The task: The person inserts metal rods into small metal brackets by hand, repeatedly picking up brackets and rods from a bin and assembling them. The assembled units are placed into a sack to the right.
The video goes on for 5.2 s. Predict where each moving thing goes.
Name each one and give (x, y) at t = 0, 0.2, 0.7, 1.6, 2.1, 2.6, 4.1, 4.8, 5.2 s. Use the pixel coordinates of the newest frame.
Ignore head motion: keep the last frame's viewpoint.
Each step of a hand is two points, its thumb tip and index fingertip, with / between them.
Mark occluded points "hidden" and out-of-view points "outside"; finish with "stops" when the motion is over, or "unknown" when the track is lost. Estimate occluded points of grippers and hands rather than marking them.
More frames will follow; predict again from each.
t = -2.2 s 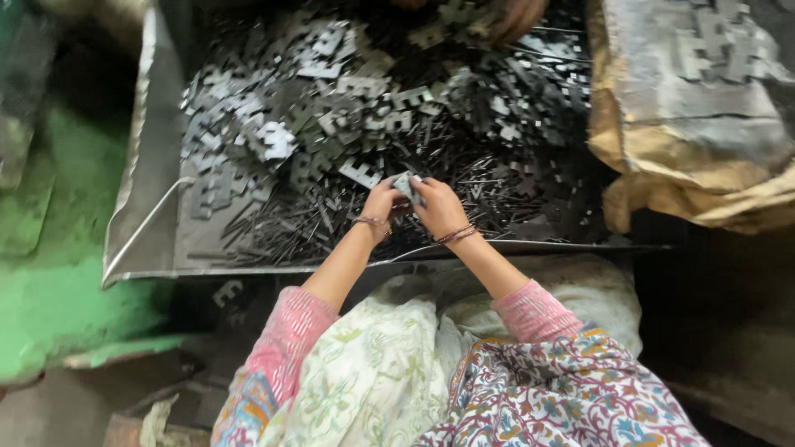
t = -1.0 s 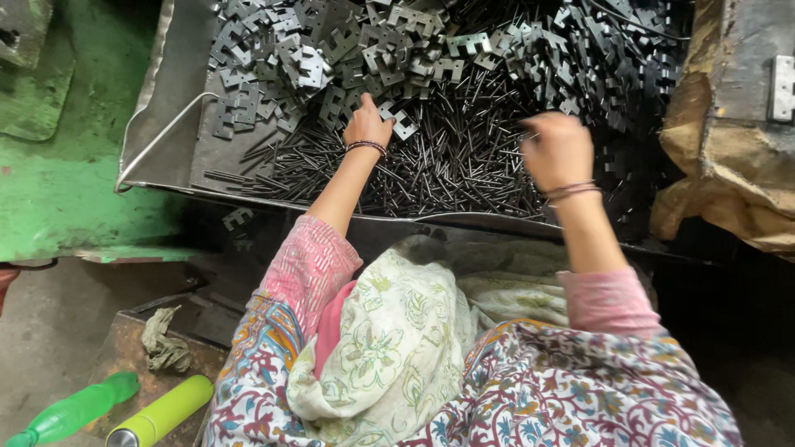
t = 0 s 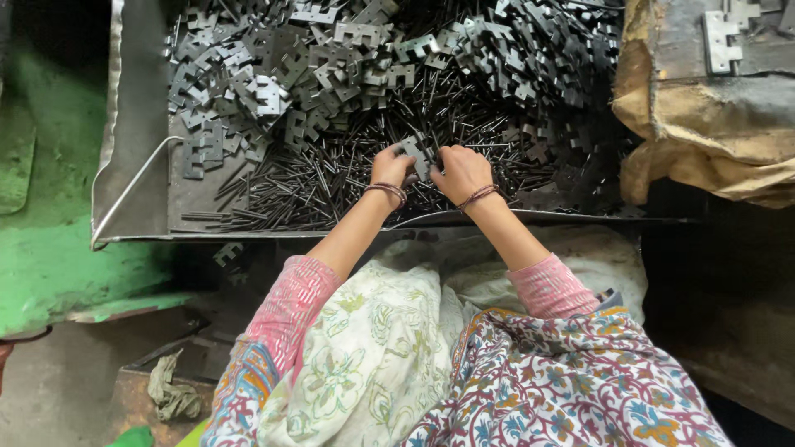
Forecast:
notched metal bracket: (414, 155) (419, 157) (412, 157) (408, 152) (411, 147) (599, 7) outside stops
notched metal bracket: hidden hidden (528, 83) (422, 152) (421, 152) (603, 18) hidden hidden hidden
notched metal bracket: hidden hidden hidden hidden hidden hidden (300, 128) (422, 169) (415, 164)
left hand: (414, 157)/(417, 144) (413, 158)/(415, 144) (408, 157)/(411, 144) (406, 152)/(413, 142) (411, 153)/(417, 140) (414, 161)/(424, 143) (303, 142)/(301, 124) (416, 159)/(418, 147) (412, 154)/(416, 146)
right hand: (431, 165)/(444, 163) (464, 146)/(476, 145) (510, 101)/(530, 89) (424, 178)/(425, 147) (419, 172)/(422, 139) (598, 34)/(596, 22) (453, 154)/(447, 152) (453, 156)/(446, 150) (441, 179)/(428, 173)

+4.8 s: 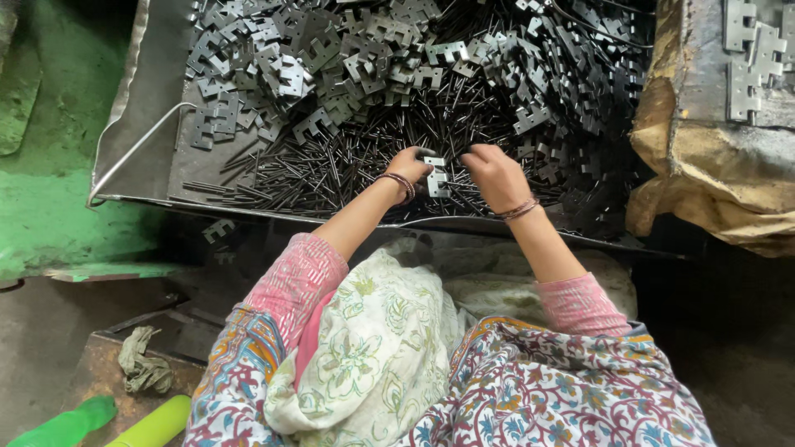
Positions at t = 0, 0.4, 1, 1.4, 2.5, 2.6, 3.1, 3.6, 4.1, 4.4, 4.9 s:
notched metal bracket: (436, 178) (432, 172) (432, 167) (428, 173) (449, 158) (482, 159) (757, 112) hidden hidden hidden (781, 114)
notched metal bracket: (532, 118) (532, 118) (522, 113) (435, 168) (455, 167) (485, 164) (764, 114) hidden hidden hidden hidden
notched metal bracket: (313, 125) (313, 125) (313, 125) (313, 125) (313, 125) (313, 125) (313, 125) (313, 125) (286, 100) (385, 129) hidden
left hand: (432, 167)/(435, 156) (429, 161)/(433, 155) (428, 157)/(431, 151) (427, 154)/(434, 154) (436, 159)/(442, 155) (440, 159)/(448, 157) (439, 155)/(445, 152) (371, 137)/(373, 127) (310, 120)/(298, 107) (397, 137)/(379, 125) (394, 144)/(390, 137)
right hand: (472, 169)/(467, 162) (458, 190)/(446, 182) (528, 128)/(523, 118) (448, 174)/(435, 170) (449, 177)/(457, 150) (478, 172)/(487, 148) (756, 126)/(766, 108) (657, 113)/(658, 93) (492, 167)/(487, 153) (495, 167)/(491, 155) (497, 170)/(491, 158)

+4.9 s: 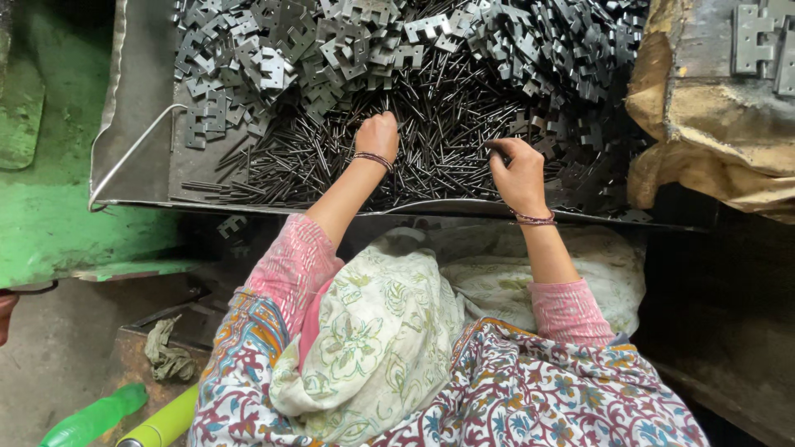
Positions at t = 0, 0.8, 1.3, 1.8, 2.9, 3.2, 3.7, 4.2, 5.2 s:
left hand: (391, 132)/(387, 126) (381, 129)/(384, 126) (396, 142)/(395, 136) (394, 153)/(398, 152) (389, 142)/(389, 136) (387, 137)/(389, 136) (400, 146)/(392, 141) (421, 125)/(421, 123) (425, 150)/(420, 124)
right hand: (496, 152)/(489, 141) (500, 158)/(494, 148) (498, 155)/(492, 145) (500, 155)/(494, 145) (496, 155)/(490, 145) (495, 155)/(488, 145) (497, 158)/(492, 148) (508, 155)/(502, 144) (591, 133)/(600, 121)

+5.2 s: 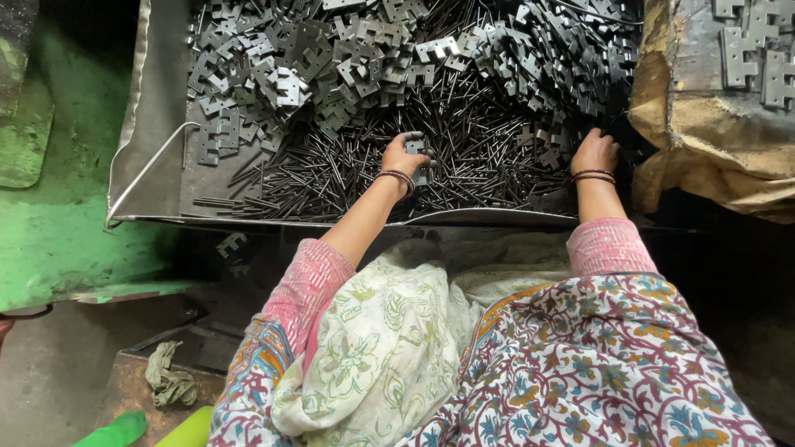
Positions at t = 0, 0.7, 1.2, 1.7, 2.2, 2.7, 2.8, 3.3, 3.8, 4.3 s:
notched metal bracket: (417, 156) (416, 154) (417, 158) (418, 171) (428, 155) (442, 148) (478, 137) (786, 81) hidden hidden
notched metal bracket: hidden (498, 157) (497, 152) (422, 155) (435, 160) (444, 155) (477, 143) outside hidden hidden
left hand: (427, 160)/(421, 135) (425, 154)/(424, 135) (426, 149)/(426, 136) (416, 125)/(426, 141) (423, 145)/(430, 134) (421, 138)/(429, 132) (421, 136)/(432, 133) (431, 143)/(442, 147) (430, 160)/(433, 156) (333, 104)/(323, 85)
right hand: (587, 144)/(596, 132) (503, 172)/(500, 147) (505, 168)/(500, 140) (432, 176)/(413, 167) (429, 171)/(438, 139) (445, 166)/(447, 142) (476, 152)/(478, 127) (780, 96)/outside (763, 92)/(770, 63) (475, 168)/(474, 155)

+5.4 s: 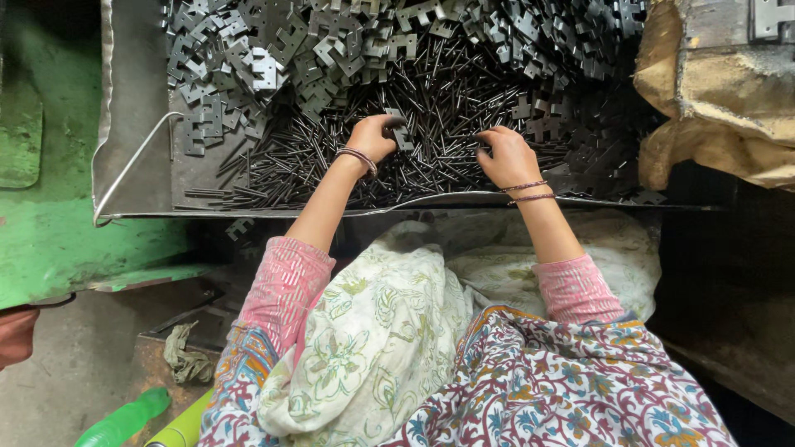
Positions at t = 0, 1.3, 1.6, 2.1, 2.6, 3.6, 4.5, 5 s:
notched metal bracket: (399, 129) (431, 136) (438, 120) (434, 139) (432, 132) (429, 138) (432, 126) outside
notched metal bracket: hidden hidden hidden hidden (539, 124) (437, 142) (442, 133) outside
left hand: (395, 141)/(402, 122) (423, 136)/(424, 135) (442, 133)/(443, 123) (441, 142)/(443, 129) (440, 138)/(438, 124) (420, 107)/(435, 123) (428, 120)/(436, 116) (430, 117)/(444, 118)
right hand: (478, 150)/(477, 138) (483, 147)/(480, 134) (475, 137)/(474, 112) (519, 127)/(514, 106) (537, 132)/(552, 126) (437, 156)/(445, 143) (439, 142)/(444, 114) outside

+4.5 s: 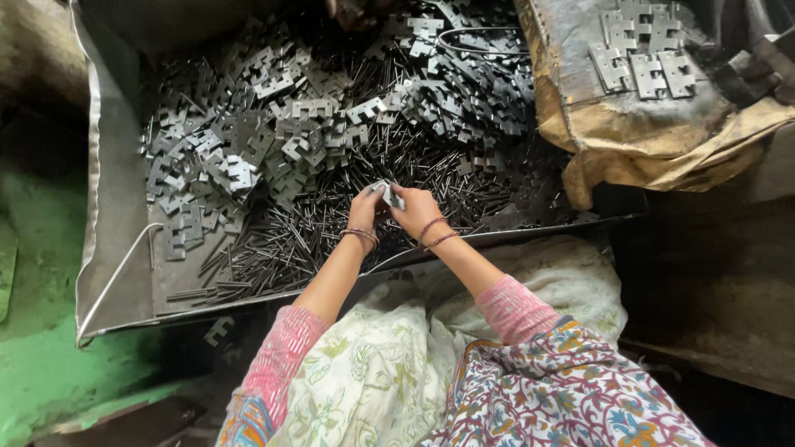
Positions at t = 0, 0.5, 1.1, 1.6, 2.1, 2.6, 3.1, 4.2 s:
notched metal bracket: (384, 192) (567, 2) hidden hidden hidden hidden hidden hidden
notched metal bracket: (394, 197) (573, 3) hidden hidden hidden hidden hidden hidden
notched metal bracket: hidden hidden (214, 172) (205, 166) (258, 194) (330, 163) (371, 174) (367, 192)
left hand: (380, 188)/(386, 185) (380, 186)/(393, 185) (356, 182)/(358, 175) (230, 175)/(219, 165) (262, 196)/(261, 185) (349, 187)/(349, 183) (373, 184)/(372, 173) (380, 192)/(365, 176)
right hand: (392, 205)/(391, 181) (564, 20)/(567, 12) (486, 117)/(484, 107) (434, 195)/(436, 182) (433, 197)/(433, 186) (438, 198)/(439, 188) (442, 197)/(442, 187) (465, 173)/(469, 158)

